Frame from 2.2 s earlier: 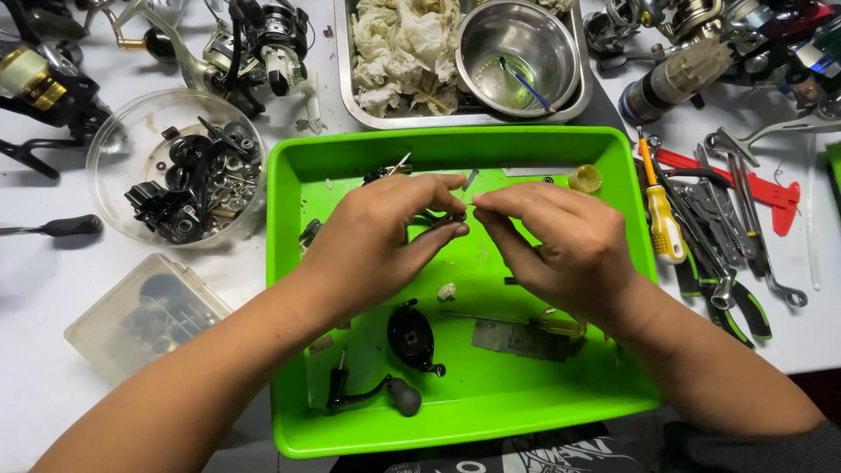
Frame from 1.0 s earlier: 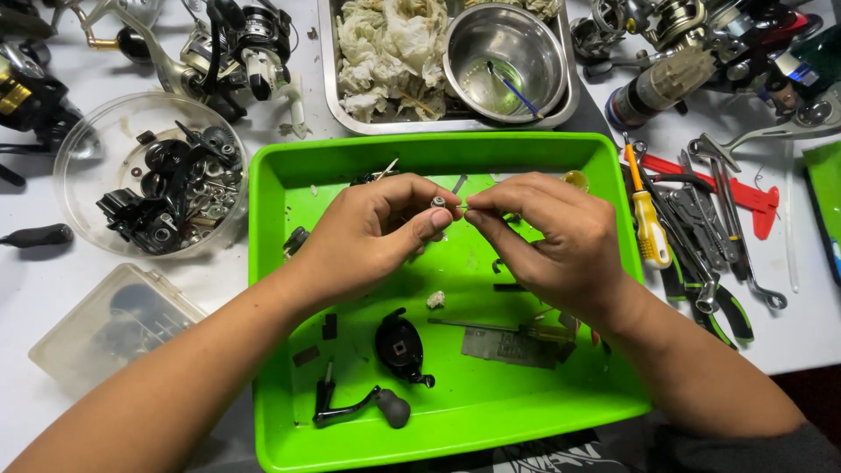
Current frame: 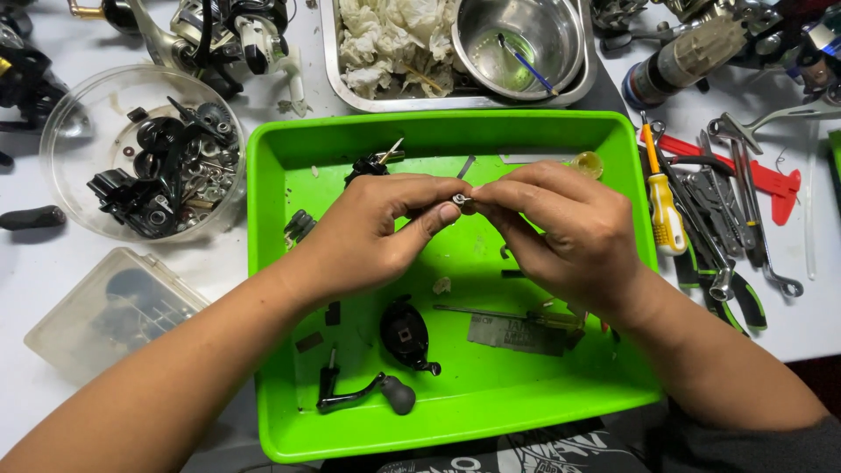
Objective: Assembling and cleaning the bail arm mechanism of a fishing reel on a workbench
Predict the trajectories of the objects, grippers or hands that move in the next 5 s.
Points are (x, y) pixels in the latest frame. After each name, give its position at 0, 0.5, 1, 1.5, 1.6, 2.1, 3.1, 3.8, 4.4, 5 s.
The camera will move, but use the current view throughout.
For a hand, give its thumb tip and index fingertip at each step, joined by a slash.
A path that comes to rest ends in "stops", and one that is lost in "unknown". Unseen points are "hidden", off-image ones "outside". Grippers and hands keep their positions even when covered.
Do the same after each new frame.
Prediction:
black bail wire with silver end: (459, 200) (457, 200) (457, 203) (463, 202) (463, 202) (460, 204) (446, 187) (450, 186) (453, 184) (457, 193)
left hand: (456, 213)/(474, 194) (452, 215)/(474, 199) (454, 220)/(472, 200) (463, 215)/(479, 197) (464, 217)/(479, 197) (462, 219)/(475, 201) (446, 195)/(471, 181) (450, 191)/(471, 177) (455, 194)/(464, 177) (456, 201)/(468, 183)

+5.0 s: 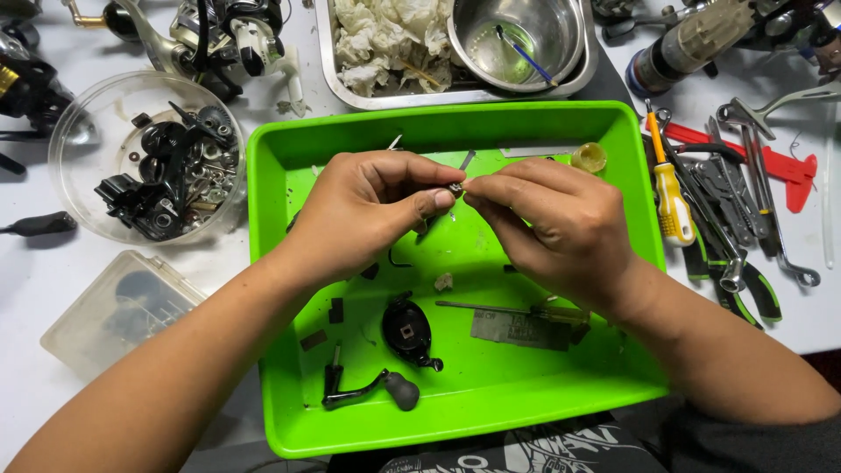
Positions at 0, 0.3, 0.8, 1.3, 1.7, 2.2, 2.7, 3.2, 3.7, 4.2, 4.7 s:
black bail wire with silver end: (453, 189) (453, 191) (430, 228) (432, 223) (431, 222) (440, 221) (440, 222) (440, 229) (444, 234) (448, 228) (448, 228)
left hand: (453, 197)/(464, 179) (453, 199)/(465, 182) (457, 201)/(464, 178) (450, 202)/(463, 184) (460, 194)/(467, 161) (457, 198)/(460, 165) (461, 200)/(463, 182) (457, 204)/(459, 190) (460, 205)/(464, 191) (462, 205)/(458, 193) (459, 205)/(455, 194)
right hand: (469, 196)/(468, 188) (467, 197)/(467, 188) (476, 195)/(472, 188) (474, 202)/(472, 193) (469, 191)/(474, 182) (483, 181)/(482, 174) (482, 185)/(479, 180) (491, 192)/(472, 184) (481, 196)/(468, 189) stops

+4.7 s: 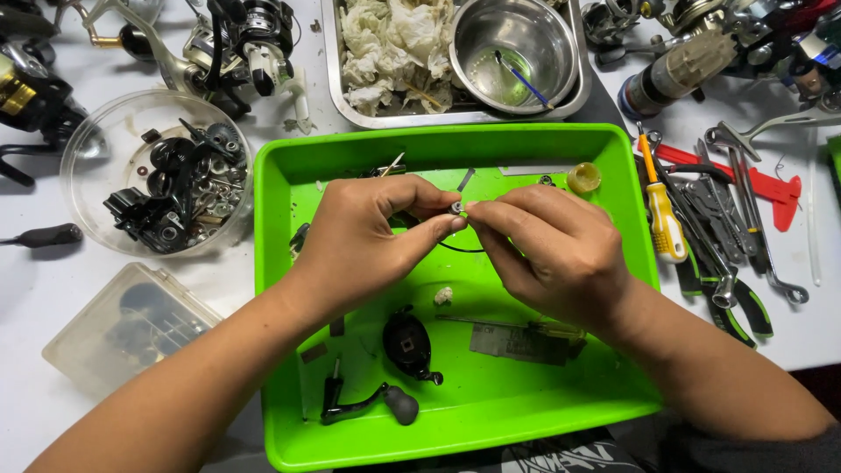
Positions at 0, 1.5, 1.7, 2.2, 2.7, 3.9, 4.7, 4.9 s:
black bail wire with silver end: (447, 246) (458, 221) (460, 226) (459, 223) (457, 239) (454, 191) (465, 217) (465, 204)
left hand: (458, 224)/(454, 213) (460, 215)/(468, 194) (462, 216)/(471, 188) (461, 214)/(465, 204) (465, 223)/(473, 209) (463, 218)/(466, 208) (462, 214)/(468, 194) (463, 216)/(466, 196)
right hand: (478, 216)/(473, 210) (488, 209)/(476, 202) (489, 209)/(478, 203) (496, 209)/(475, 199) (498, 212)/(474, 205) (491, 215)/(463, 203) (488, 204)/(489, 198) (486, 210)/(484, 203)

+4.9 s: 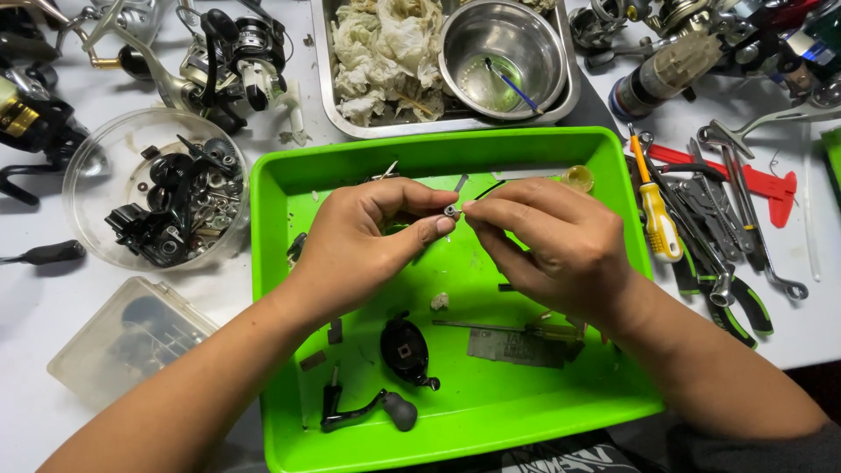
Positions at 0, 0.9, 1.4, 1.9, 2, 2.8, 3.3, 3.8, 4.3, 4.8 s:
black bail wire with silver end: (453, 212) (445, 222) (452, 229) (456, 227) (455, 229) (445, 236) (431, 251) (422, 261) (411, 275) (441, 229)
left hand: (452, 223)/(455, 203) (446, 228)/(462, 212) (451, 223)/(461, 204) (451, 226)/(459, 212) (449, 223)/(457, 210) (445, 226)/(459, 211) (456, 230)/(459, 206) (455, 234)/(457, 212) (455, 237)/(458, 219) (456, 237)/(463, 219)

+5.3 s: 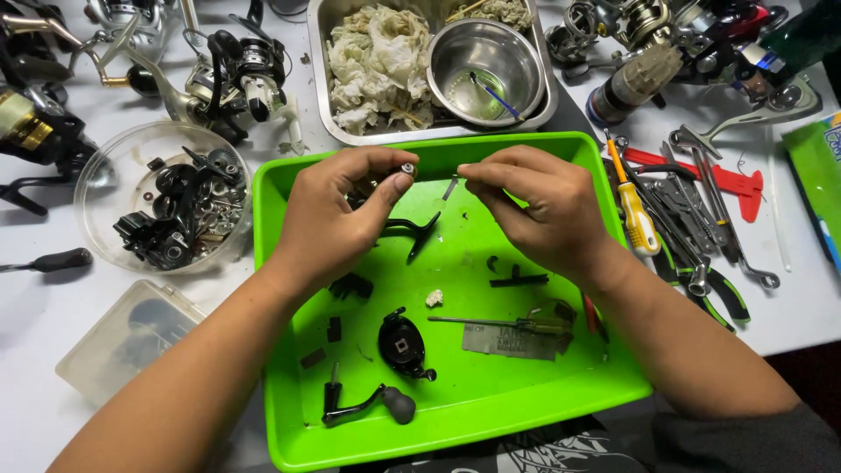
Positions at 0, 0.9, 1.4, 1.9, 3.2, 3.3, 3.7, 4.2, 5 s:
black bail wire with silver end: (407, 168) (365, 131) (373, 134) (360, 126) (416, 173) (411, 135) (428, 36) (435, 58) (420, 106)
small thin metal bit: (456, 175) (463, 218) (466, 236) stops
small blue-handled brush: (497, 97) (497, 97) (497, 97) hidden (502, 70) (507, 63) (530, 49) (498, 41) (490, 44)
left hand: (407, 180)/(414, 160) (366, 141)/(368, 124) (376, 143)/(377, 125) (364, 138)/(368, 120) (442, 136)/(448, 118) (445, 101)/(451, 84) (429, 44)/(434, 36) (438, 69)/(441, 55) (443, 76)/(445, 60)
right hand: (473, 175)/(461, 174) (463, 204)/(474, 208) (453, 192)/(449, 198) (401, 45)/(412, 55) (528, 72)/(534, 80) (525, 64)/(536, 71) (555, 43)/(552, 40) (516, 45)/(514, 32) (512, 43)/(506, 35)

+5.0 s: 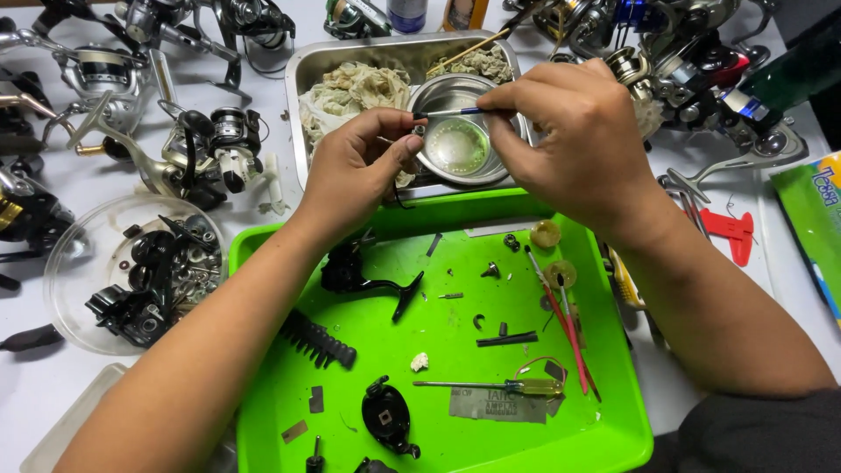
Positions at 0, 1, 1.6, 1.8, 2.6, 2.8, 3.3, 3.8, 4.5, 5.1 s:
black bail wire with silver end: (398, 171) (381, 76) (328, 36) (339, 52) (350, 78) (355, 79) (341, 72) (353, 78) (348, 104) (340, 100)
small blue-handled brush: (467, 112) (496, 127) hidden hidden hidden hidden hidden hidden hidden hidden
small piece of white tissue: hidden hidden hidden hidden (373, 70) (372, 77) (369, 64) (370, 72) (362, 99) (374, 95)
left hand: (420, 142)/(422, 125) (385, 88)/(389, 73) (333, 49)/(333, 19) (345, 64)/(343, 43) (356, 87)/(360, 64) (362, 85)/(361, 72) (346, 80)/(357, 65) (368, 106)/(383, 64) (351, 108)/(349, 111) (365, 121)/(360, 88)
right hand: (487, 116)/(480, 110) (506, 111)/(514, 98) (396, 162)/(407, 133) (383, 146)/(396, 138) (372, 85)/(372, 76) (376, 88)/(379, 87) (373, 83)/(372, 76) (368, 91)/(364, 83) (369, 109)/(362, 96) (372, 110)/(379, 104)

